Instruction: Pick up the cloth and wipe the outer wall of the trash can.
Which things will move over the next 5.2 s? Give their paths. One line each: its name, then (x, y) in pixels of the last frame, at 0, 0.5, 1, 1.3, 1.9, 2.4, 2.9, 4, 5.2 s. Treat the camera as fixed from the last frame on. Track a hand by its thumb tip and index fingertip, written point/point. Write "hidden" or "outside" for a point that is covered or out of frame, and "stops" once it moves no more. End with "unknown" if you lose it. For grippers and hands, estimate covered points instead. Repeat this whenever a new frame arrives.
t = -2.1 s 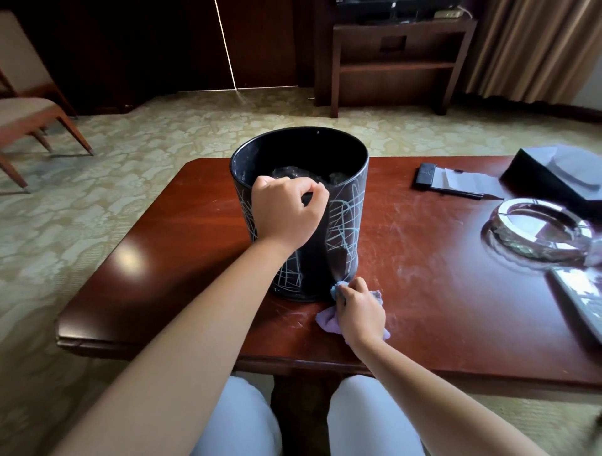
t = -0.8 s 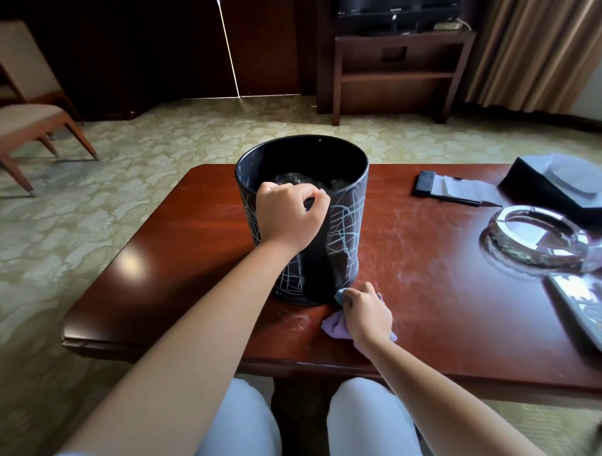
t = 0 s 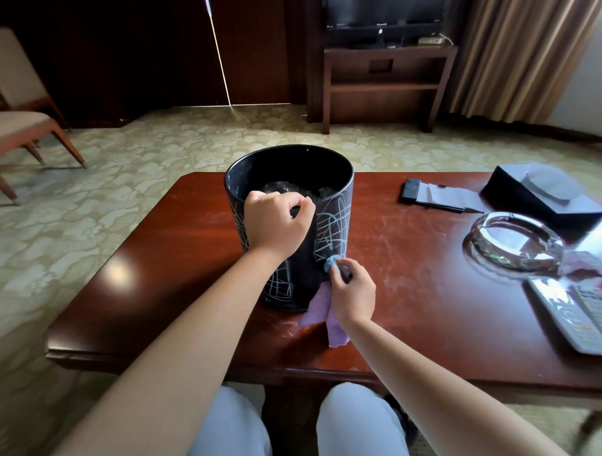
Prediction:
purple and blue cloth: (325, 305) (324, 291) (324, 290) (321, 288) (321, 303) (319, 309) (316, 280) (314, 259) (318, 266)
left hand: (305, 193)/(300, 215) (303, 189)/(303, 216) (302, 187)/(299, 217) (303, 188)/(297, 219) (304, 189)/(296, 223) (302, 188)/(297, 219) (299, 185)/(300, 215) (292, 175)/(306, 186) (302, 187)/(290, 217)
right hand: (334, 263)/(334, 260) (332, 247)/(334, 245) (330, 246)/(330, 246) (326, 247)/(326, 243) (325, 261)/(326, 260) (316, 262)/(318, 261) (320, 232)/(322, 229) (323, 201)/(320, 191) (329, 211)/(329, 200)

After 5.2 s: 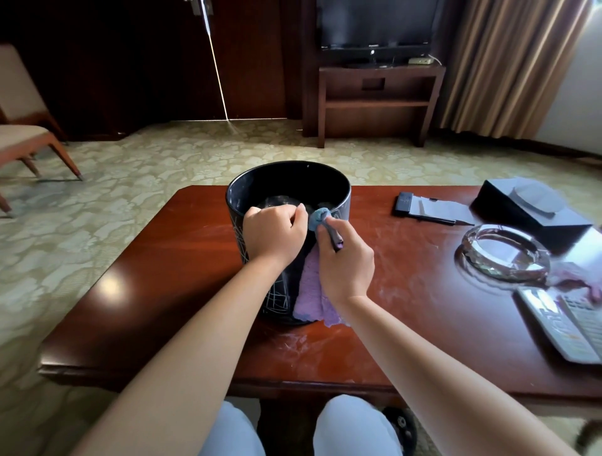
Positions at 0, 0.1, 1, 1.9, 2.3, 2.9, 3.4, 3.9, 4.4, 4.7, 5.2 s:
purple and blue cloth: (314, 278) (317, 273) (326, 326) (331, 354) (324, 348) (300, 329) (295, 311) (317, 345) (332, 340) (340, 333) (325, 347)
left hand: (299, 202)/(287, 231) (299, 202)/(287, 231) (301, 206)/(288, 232) (300, 207)/(291, 233) (302, 207)/(294, 232) (296, 203)/(287, 234) (293, 199)/(295, 219) (293, 202)/(290, 227) (294, 206)/(282, 232) stops
right hand: (324, 225)/(324, 214) (329, 221)/(329, 209) (330, 276)/(329, 279) (330, 312)/(331, 313) (337, 302)/(337, 299) (294, 290)/(295, 289) (294, 271)/(292, 268) (298, 349)/(297, 337) (329, 315)/(325, 319) (349, 300)/(341, 296) (323, 315)/(320, 317)

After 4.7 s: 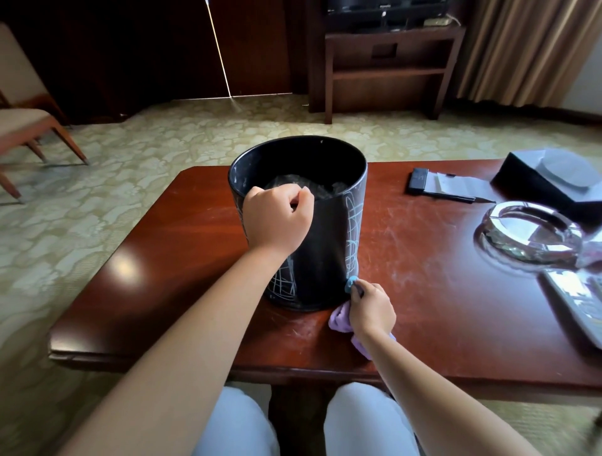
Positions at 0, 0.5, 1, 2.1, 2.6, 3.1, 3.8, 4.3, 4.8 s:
purple and blue cloth: (350, 319) (334, 333) (319, 336) (351, 324) (354, 317) (341, 331) (347, 336) (358, 329) (344, 322)
left hand: (302, 185)/(287, 215) (302, 186)/(288, 215) (301, 184)/(290, 215) (333, 183)/(332, 206) (320, 195)/(325, 211) (310, 193)/(324, 200) (320, 197)/(326, 206) (318, 196)/(324, 208) (316, 190)/(318, 215)
right hand: (360, 284)/(351, 280) (332, 300)/(329, 303) (308, 304)/(312, 309) (346, 297)/(343, 300) (355, 293)/(354, 300) (335, 339)/(334, 334) (336, 314)/(326, 312) (352, 308)/(351, 311) (339, 292)/(340, 286)

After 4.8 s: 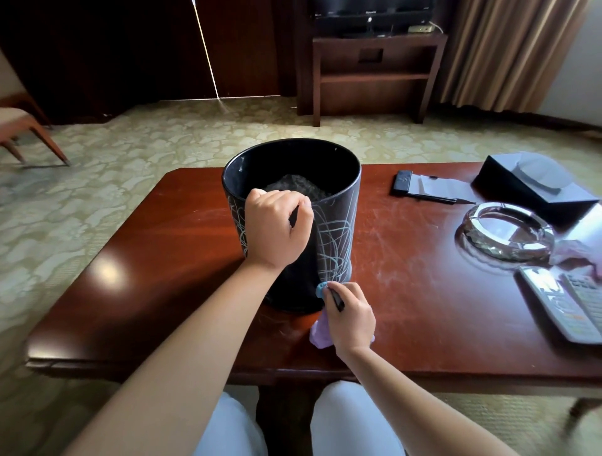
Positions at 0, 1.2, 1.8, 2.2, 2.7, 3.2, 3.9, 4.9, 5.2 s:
purple and blue cloth: (330, 322) (323, 319) (318, 326) (313, 324) (306, 311) (300, 280) (300, 285) (320, 261) (307, 264)
left hand: (299, 192)/(302, 216) (298, 189)/(295, 215) (297, 189)/(296, 214) (297, 188)/(296, 213) (287, 189)/(300, 207) (275, 184)/(297, 195) (267, 178)/(276, 176) (261, 176)/(269, 178) (261, 174)/(269, 179)
right hand: (325, 292)/(325, 286) (328, 281)/(332, 281) (327, 281)/(329, 288) (326, 274)/(327, 281) (324, 256)/(323, 261) (319, 226)/(319, 228) (312, 221)/(312, 230) (309, 202)/(303, 199) (283, 206)/(280, 200)

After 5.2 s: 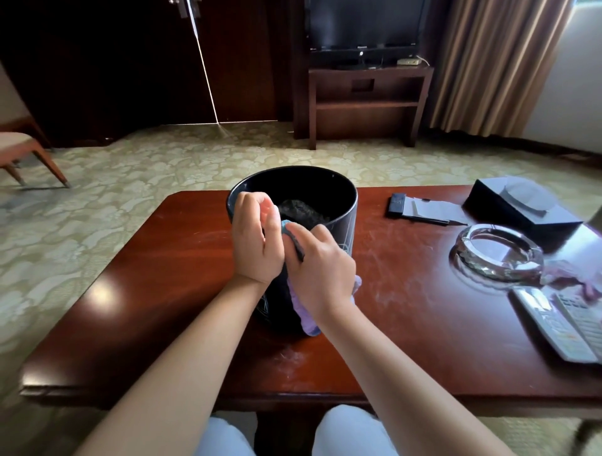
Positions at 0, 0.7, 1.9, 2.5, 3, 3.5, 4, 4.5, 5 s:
purple and blue cloth: (309, 287) (331, 303) (330, 357) (327, 346) (324, 348) (326, 344) (322, 353) (328, 337) (334, 336)
left hand: (266, 202)/(273, 206) (278, 203)/(280, 214) (299, 210)/(288, 237) stops
right hand: (286, 232)/(282, 226) (332, 259)/(332, 265) (327, 318)/(327, 318) (308, 370)/(298, 333) (319, 338)/(309, 324) (337, 321)/(338, 313) (329, 320)/(329, 319) (347, 310)/(346, 305) (348, 310)/(343, 307)

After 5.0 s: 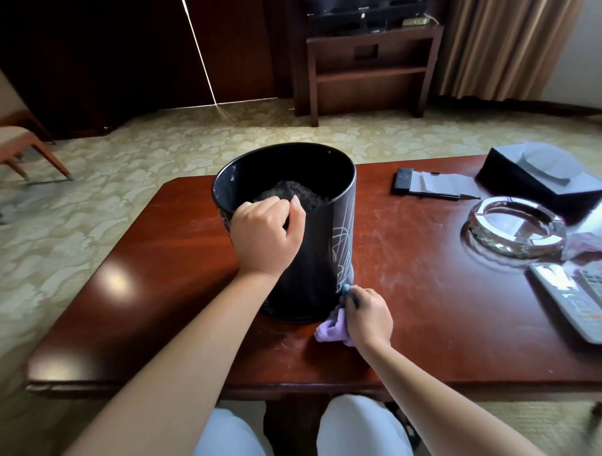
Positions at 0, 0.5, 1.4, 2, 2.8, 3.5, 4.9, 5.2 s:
purple and blue cloth: (337, 322) (321, 352) (314, 351) (313, 345) (316, 339) (319, 341) (312, 291) (320, 275)
left hand: (290, 193)/(279, 227) (287, 198)/(276, 229) (298, 189)/(284, 222) (297, 193)/(279, 228) (297, 192)/(284, 227) (297, 191)/(284, 228) (271, 182)/(293, 215) (269, 182)/(288, 212)
right hand: (351, 295)/(346, 293) (320, 323)/(323, 325) (319, 316)/(320, 309) (330, 311)/(329, 307) (338, 298)/(341, 294) (326, 304)/(327, 303) (316, 242)/(319, 241) (331, 215)/(329, 206)

